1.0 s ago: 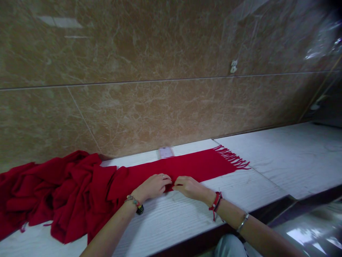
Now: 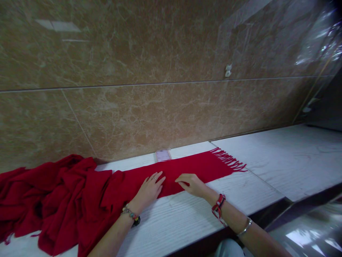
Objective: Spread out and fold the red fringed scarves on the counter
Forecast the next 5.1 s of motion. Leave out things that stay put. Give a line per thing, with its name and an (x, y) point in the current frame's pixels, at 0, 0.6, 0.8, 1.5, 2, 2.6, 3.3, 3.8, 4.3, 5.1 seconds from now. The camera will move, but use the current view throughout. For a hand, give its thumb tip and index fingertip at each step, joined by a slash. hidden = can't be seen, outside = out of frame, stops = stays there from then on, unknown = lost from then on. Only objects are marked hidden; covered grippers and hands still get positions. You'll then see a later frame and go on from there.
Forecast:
red fringed scarf: (146, 174) (153, 177) (154, 176) (153, 178) (154, 179) (153, 179) (156, 177) (157, 178) (147, 181) (157, 183)
left hand: (162, 186)/(166, 178) (164, 189)/(154, 174) stops
right hand: (179, 183)/(173, 184) (178, 182)/(170, 175) (181, 175)/(174, 168) (178, 168)/(175, 161) (179, 168)/(177, 161) (179, 189)/(173, 177) (189, 176)/(186, 164) (204, 172)/(202, 163) (171, 192)/(167, 182) (196, 192)/(193, 193)

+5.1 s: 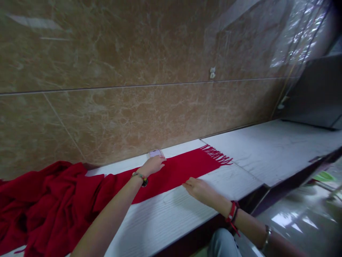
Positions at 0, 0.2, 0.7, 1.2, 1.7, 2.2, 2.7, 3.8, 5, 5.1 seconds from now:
red fringed scarf: (151, 183) (156, 181) (156, 178) (157, 175) (174, 174) (181, 177) (174, 181) (148, 191) (141, 185) (142, 185)
left hand: (164, 165)/(167, 162) (170, 159)/(170, 157) (169, 158)/(169, 157) (170, 152)/(172, 151) (194, 133)/(194, 133) (202, 144)/(202, 143) (197, 148)/(194, 141) (132, 193)/(127, 179) (108, 209)/(113, 195) (106, 208)/(111, 193)
right hand: (189, 188)/(186, 189) (184, 185)/(183, 186) (179, 184)/(175, 182) (181, 178)/(181, 180) (214, 155)/(210, 151) (219, 165)/(213, 162) (229, 160)/(222, 157) (208, 167)/(206, 163) (188, 181)/(182, 180) (188, 181)/(183, 180)

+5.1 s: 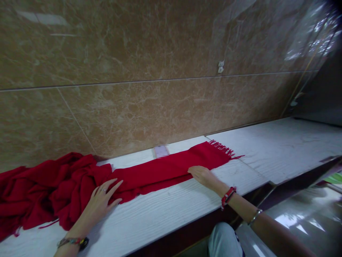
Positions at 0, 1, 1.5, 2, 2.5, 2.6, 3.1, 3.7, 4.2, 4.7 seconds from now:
red fringed scarf: (147, 176) (149, 177) (151, 167) (151, 166) (150, 167) (150, 167) (151, 166) (151, 167) (152, 169) (151, 173)
right hand: (192, 174)/(186, 174) (196, 176)/(191, 167) (195, 176)/(190, 168) (186, 173)/(183, 171) (186, 172)/(184, 170) (186, 173)/(184, 170) (188, 171)/(185, 171) (190, 177)/(186, 178) (191, 174)/(188, 178) (194, 173)/(190, 175)

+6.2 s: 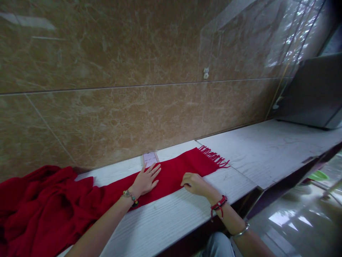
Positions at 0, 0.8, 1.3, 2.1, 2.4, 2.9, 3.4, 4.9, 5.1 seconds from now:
red fringed scarf: (136, 184) (138, 184) (136, 185) (130, 186) (130, 185) (131, 184) (131, 184) (131, 192) (131, 192)
left hand: (160, 181)/(164, 170) (173, 169)/(176, 162) (167, 193)/(172, 182) (143, 204)/(157, 194) (145, 198)/(154, 192) (152, 198)/(152, 196) (151, 197)/(152, 197) (137, 175)/(140, 172) (139, 175)/(142, 170)
right hand: (185, 184)/(181, 188) (186, 184)/(180, 188) (184, 184)/(181, 186) (173, 196)/(168, 192) (170, 195)/(164, 192) (172, 188)/(170, 190) (168, 192)/(169, 193) (168, 193)/(162, 194) (155, 200)/(150, 199)

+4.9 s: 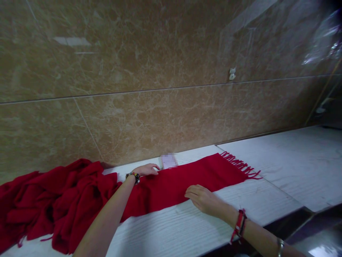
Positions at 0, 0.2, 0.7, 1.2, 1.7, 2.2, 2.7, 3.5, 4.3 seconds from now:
red fringed scarf: (152, 191) (152, 191) (153, 192) (153, 193) (159, 191) (158, 191) (154, 186) (151, 187) (150, 191)
left hand: (158, 175)/(160, 173) (159, 175)/(161, 171) (157, 176)/(158, 173) (154, 176)/(155, 175) (156, 189)/(159, 179) (154, 202)/(158, 191) (147, 203)/(156, 195) (142, 203)/(144, 202) (143, 212)/(140, 215)
right hand: (191, 198)/(184, 199) (177, 203)/(172, 201) (171, 207)/(170, 208) (171, 208)/(171, 209) (173, 208)/(170, 208) (173, 208)/(170, 208) (173, 194)/(171, 194) (158, 207)/(155, 196) (152, 209)/(153, 208)

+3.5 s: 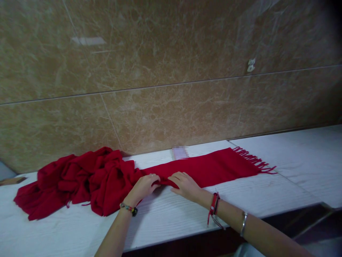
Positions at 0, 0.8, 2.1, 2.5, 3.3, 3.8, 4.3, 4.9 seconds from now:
red fringed scarf: (166, 172) (165, 176) (161, 180) (159, 176) (160, 183) (155, 186) stops
left hand: (158, 185)/(160, 184) (160, 191)/(157, 193) (121, 200)/(123, 179) (78, 171)/(87, 166) (137, 190)/(145, 189) (119, 203)/(127, 205) (140, 197)/(142, 190) (144, 175)/(147, 169)
right hand: (172, 188)/(169, 180) (167, 190)/(168, 190) (173, 187)/(169, 191) (172, 189)/(169, 192) (175, 193)/(167, 191) (177, 191)/(168, 191) (179, 197)/(169, 193) (178, 201)/(169, 192)

